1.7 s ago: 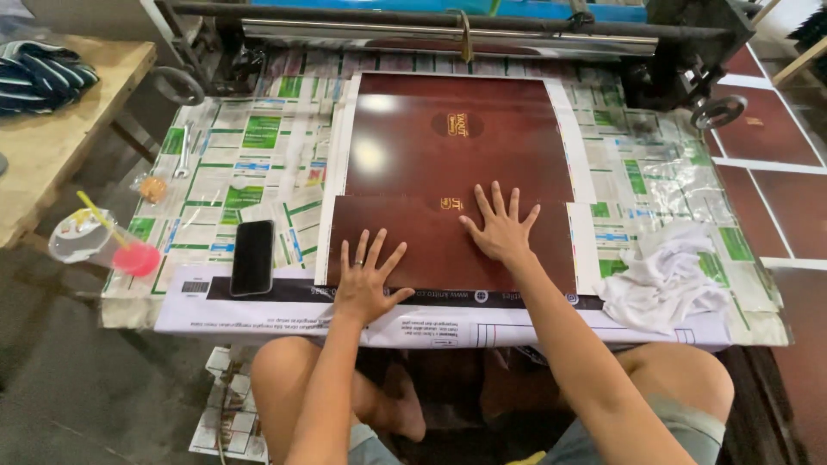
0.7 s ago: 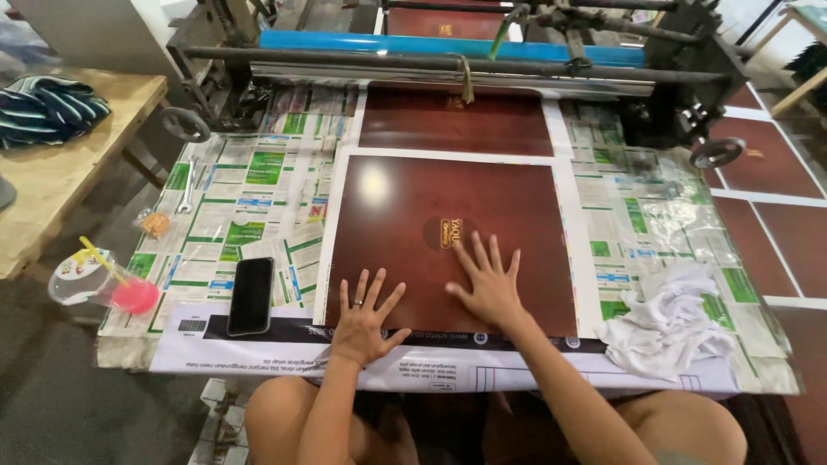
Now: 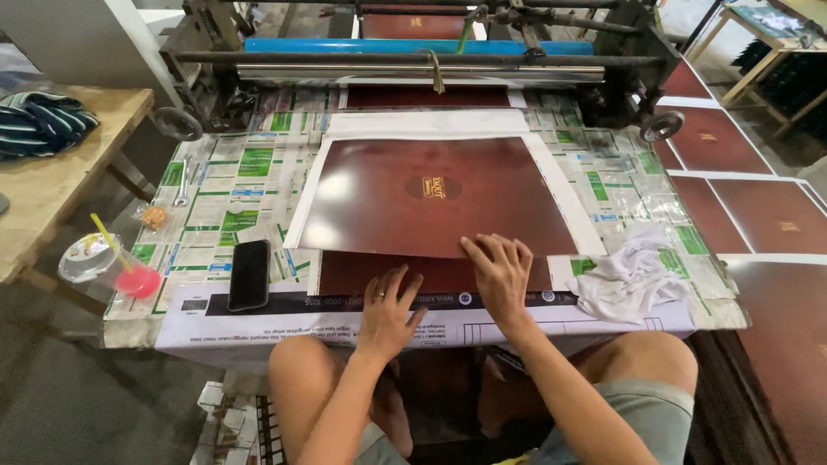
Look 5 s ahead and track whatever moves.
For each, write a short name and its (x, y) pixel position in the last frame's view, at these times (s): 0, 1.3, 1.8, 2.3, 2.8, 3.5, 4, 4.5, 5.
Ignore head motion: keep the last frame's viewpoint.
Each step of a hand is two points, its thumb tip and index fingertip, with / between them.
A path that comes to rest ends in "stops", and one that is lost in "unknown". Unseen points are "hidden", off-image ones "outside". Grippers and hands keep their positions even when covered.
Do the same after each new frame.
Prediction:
maroon printed sheet: (434, 189) (420, 99) (415, 93) (415, 93) (415, 93) hidden hidden hidden hidden
maroon printed sheet: (433, 274) (433, 274) (430, 206) (427, 183) (425, 140) (420, 102) (422, 93) (422, 93) hidden
maroon printed sheet: hidden hidden hidden (432, 223) (432, 223) (432, 223) (432, 204) (434, 182) (425, 148)
right hand: (472, 256)/(466, 238) (432, 184)/(442, 154) (446, 305)/(445, 264) (444, 280)/(443, 253) (426, 237)/(436, 202) (423, 185)/(434, 157) (440, 305)/(439, 262) (449, 277)/(447, 250) (432, 248)/(441, 214)

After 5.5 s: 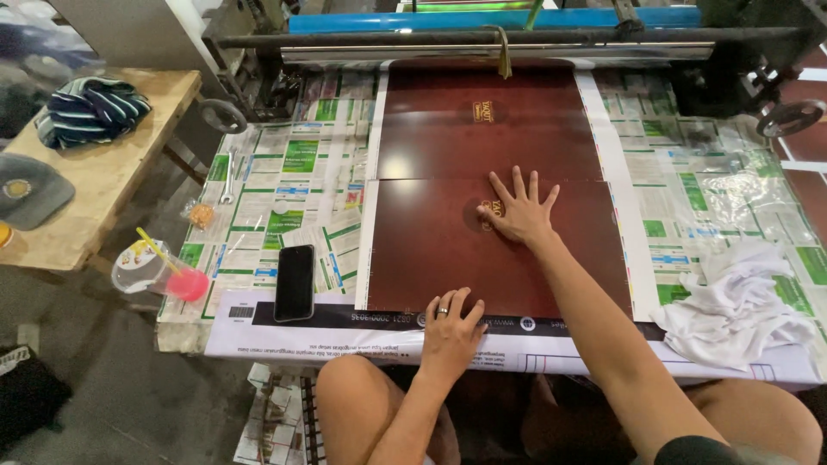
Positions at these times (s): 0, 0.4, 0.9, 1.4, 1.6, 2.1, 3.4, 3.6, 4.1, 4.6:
maroon printed sheet: (483, 112) (483, 92) (483, 90) (483, 90) (483, 90) hidden hidden hidden hidden hidden
maroon printed sheet: (488, 222) (488, 222) (491, 218) (491, 187) (490, 183) (484, 141) (479, 95) (479, 95) (479, 95) hidden
maroon printed sheet: hidden hidden hidden (485, 288) (485, 288) (485, 288) (490, 226) (499, 205) (494, 181) (486, 125)
left hand: (484, 328)/(481, 302) (467, 315)/(477, 304) (467, 313)/(477, 294) (489, 335)/(483, 303) (486, 329)/(484, 302) (483, 327)/(485, 305) (465, 311)/(469, 287) (488, 323)/(478, 298) (476, 324)/(474, 298) (475, 320)/(474, 297)
right hand: (478, 211)/(493, 174) (476, 204)/(490, 169) (513, 306)/(498, 279) (496, 304)/(503, 269) (490, 306)/(500, 265) (483, 250)/(495, 210) (534, 292)/(516, 266) (543, 284)/(526, 262) (498, 286)/(512, 246) (492, 214)/(506, 179)

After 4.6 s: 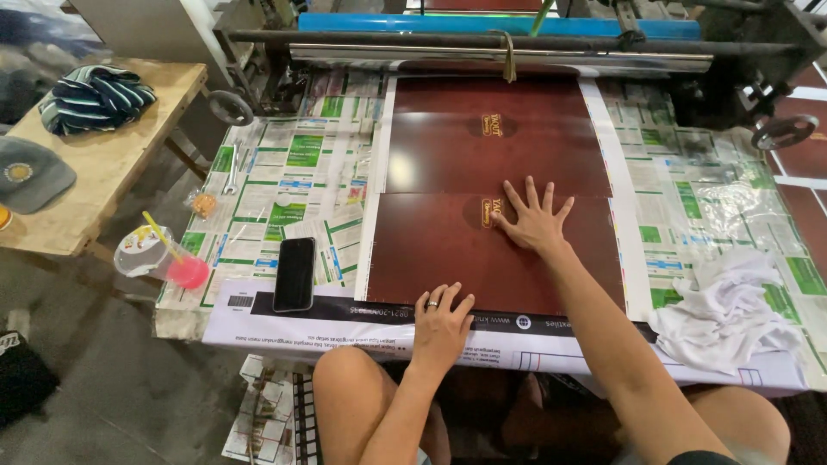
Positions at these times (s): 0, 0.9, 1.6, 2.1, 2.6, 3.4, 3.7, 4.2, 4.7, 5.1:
maroon printed sheet: (491, 127) (487, 90) (487, 90) (487, 90) hidden hidden hidden hidden hidden hidden
maroon printed sheet: (494, 226) (494, 226) (496, 209) (488, 193) (490, 134) (485, 90) (492, 93) (492, 93) (492, 93) hidden
maroon printed sheet: hidden hidden (491, 224) (491, 224) (491, 224) (491, 224) (491, 224) (492, 210) (491, 182) (489, 132)
right hand: (492, 216)/(507, 182) (481, 295)/(493, 253) (537, 264)/(525, 246) (492, 305)/(502, 269) (494, 231)/(506, 196) (483, 222)/(496, 185) (512, 331)/(517, 282) (538, 287)/(530, 271) (500, 291)/(512, 252) (498, 233)/(510, 198)

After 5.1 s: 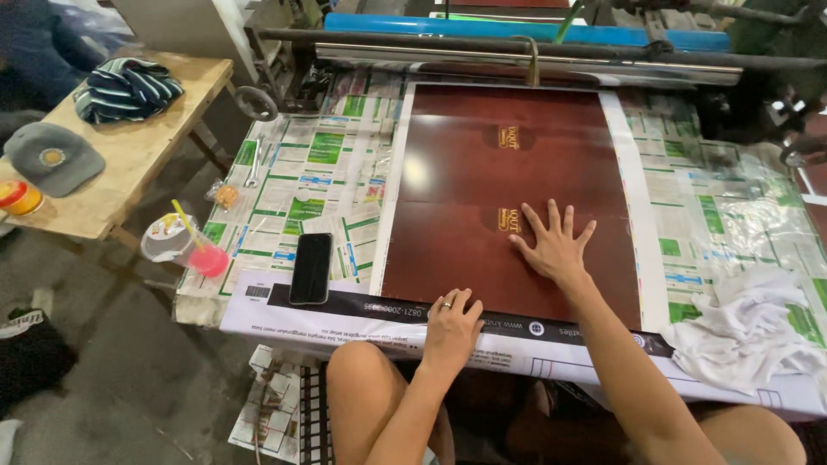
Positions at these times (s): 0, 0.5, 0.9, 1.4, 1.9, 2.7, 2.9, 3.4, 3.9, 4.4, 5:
maroon printed sheet: (509, 137) (504, 106) (516, 101) (516, 101) (516, 101) hidden hidden hidden hidden hidden hidden
maroon printed sheet: (510, 238) (510, 238) (510, 238) (523, 206) (518, 186) (513, 108) (511, 99) (520, 96) (520, 96) hidden hidden
maroon printed sheet: hidden hidden hidden (496, 290) (496, 290) (496, 290) (496, 290) (512, 220) (515, 196) (512, 157) (504, 116)
left hand: (480, 322)/(478, 305) (476, 321)/(475, 302) (475, 314)/(471, 286) (482, 315)/(481, 292) (479, 313)/(475, 294) (481, 309)/(477, 292) (482, 309)/(476, 281) (478, 300)/(477, 283) (491, 326)/(486, 295) (488, 324)/(485, 296) (485, 313)/(484, 289)
right hand: (512, 238)/(526, 204) (509, 195)/(524, 165) (504, 326)/(520, 279) (559, 279)/(545, 256) (513, 300)/(528, 261) (511, 200)/(527, 167) (509, 192)/(528, 160) (534, 314)/(527, 272) (512, 320)/(525, 279) (508, 260)/(526, 226) (504, 204)/(520, 175)

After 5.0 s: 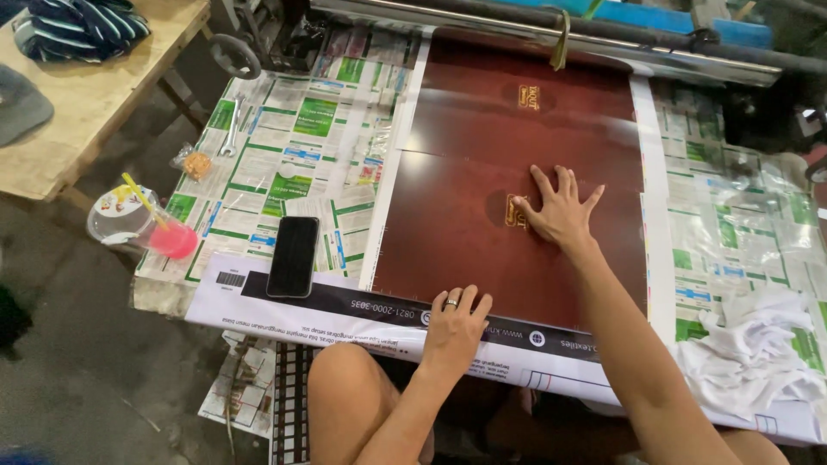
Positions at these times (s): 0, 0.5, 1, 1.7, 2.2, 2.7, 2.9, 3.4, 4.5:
maroon printed sheet: (529, 98) (539, 73) (539, 73) (539, 73) hidden hidden hidden hidden hidden
maroon printed sheet: (516, 214) (516, 214) (525, 229) (528, 206) (530, 125) (539, 93) (545, 76) (569, 88) (569, 88)
maroon printed sheet: hidden hidden hidden (518, 222) (518, 222) (518, 222) (518, 222) (532, 223) (563, 195)
left hand: (485, 324)/(487, 298) (487, 316)/(489, 289) (488, 319)/(490, 296) (480, 338)/(479, 305) (480, 333)/(479, 306) (479, 328)/(476, 288) (478, 323)/(478, 289) (476, 314)/(476, 290) (489, 342)/(489, 314)
right hand: (515, 200)/(536, 167) (510, 252)/(530, 211) (547, 332)/(540, 299) (522, 327)/(542, 288) (531, 231)/(548, 193) (531, 191)/(550, 156) (533, 185)/(552, 152) (538, 329)/(542, 293) (519, 311)/(543, 272)

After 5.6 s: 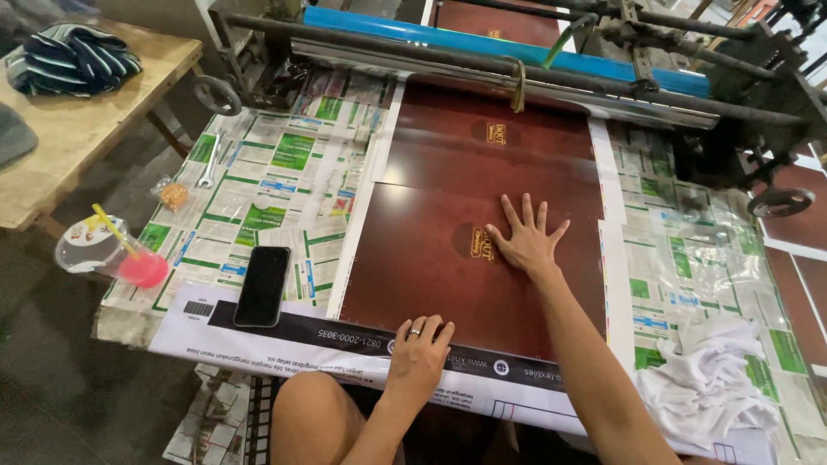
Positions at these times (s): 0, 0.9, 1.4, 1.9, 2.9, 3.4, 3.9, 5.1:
maroon printed sheet: (495, 134) (524, 18) (524, 18) (524, 18) hidden hidden hidden hidden
maroon printed sheet: (481, 244) (484, 258) (500, 240) (503, 177) (513, 118) (515, 130) (515, 130) hidden
maroon printed sheet: hidden (481, 351) (481, 351) (481, 351) (481, 351) (490, 258) (493, 243) (501, 133)
left hand: (447, 348)/(449, 323) (470, 359)/(468, 334) (460, 367)/(459, 338) (455, 357)/(455, 336) (454, 348)/(453, 331) (453, 346)/(455, 323) (460, 371)/(446, 331) (450, 340)/(444, 312)
right hand: (487, 227)/(505, 197) (525, 332)/(514, 308) (483, 360)/(503, 320) (484, 280)/(504, 242) (476, 241)/(498, 206) (517, 340)/(491, 311) (483, 358)/(496, 319) (491, 227)/(509, 194)

